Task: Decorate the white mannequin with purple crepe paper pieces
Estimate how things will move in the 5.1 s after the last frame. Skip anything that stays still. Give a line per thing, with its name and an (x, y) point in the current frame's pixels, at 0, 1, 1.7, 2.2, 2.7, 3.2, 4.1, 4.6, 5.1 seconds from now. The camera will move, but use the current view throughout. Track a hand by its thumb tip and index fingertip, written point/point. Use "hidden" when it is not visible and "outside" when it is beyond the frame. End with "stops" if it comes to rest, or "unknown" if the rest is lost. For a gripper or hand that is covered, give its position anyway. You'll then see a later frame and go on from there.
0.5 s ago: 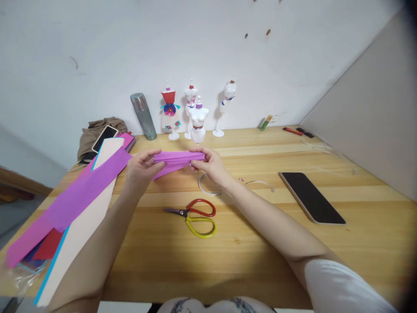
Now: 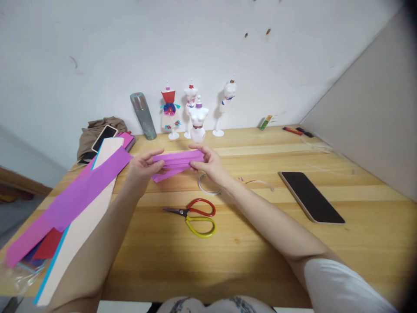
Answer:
left hand: (167, 163)/(164, 151) (160, 158)/(159, 152) (170, 166)/(168, 156) (167, 161)/(164, 158) (168, 163)/(165, 158) (165, 161)/(162, 158) (164, 159)/(162, 156) (168, 163)/(163, 157) (165, 161)/(163, 156)
right hand: (188, 163)/(188, 147) (189, 160)/(191, 155) (192, 154)/(192, 154) (189, 161)/(190, 153) (191, 157)/(191, 154) (190, 158)/(195, 154) (192, 154)/(196, 153) (193, 153)/(198, 151) (193, 154)/(193, 150)

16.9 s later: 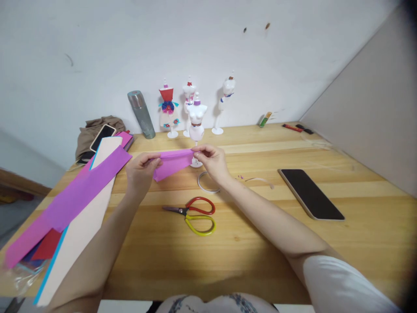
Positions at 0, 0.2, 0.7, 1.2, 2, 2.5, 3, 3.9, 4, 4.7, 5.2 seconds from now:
right hand: (193, 153)/(191, 151) (193, 154)/(192, 153) (191, 152)/(196, 151) (193, 153)/(197, 151) (195, 152)/(198, 144) (195, 151)/(194, 147) stops

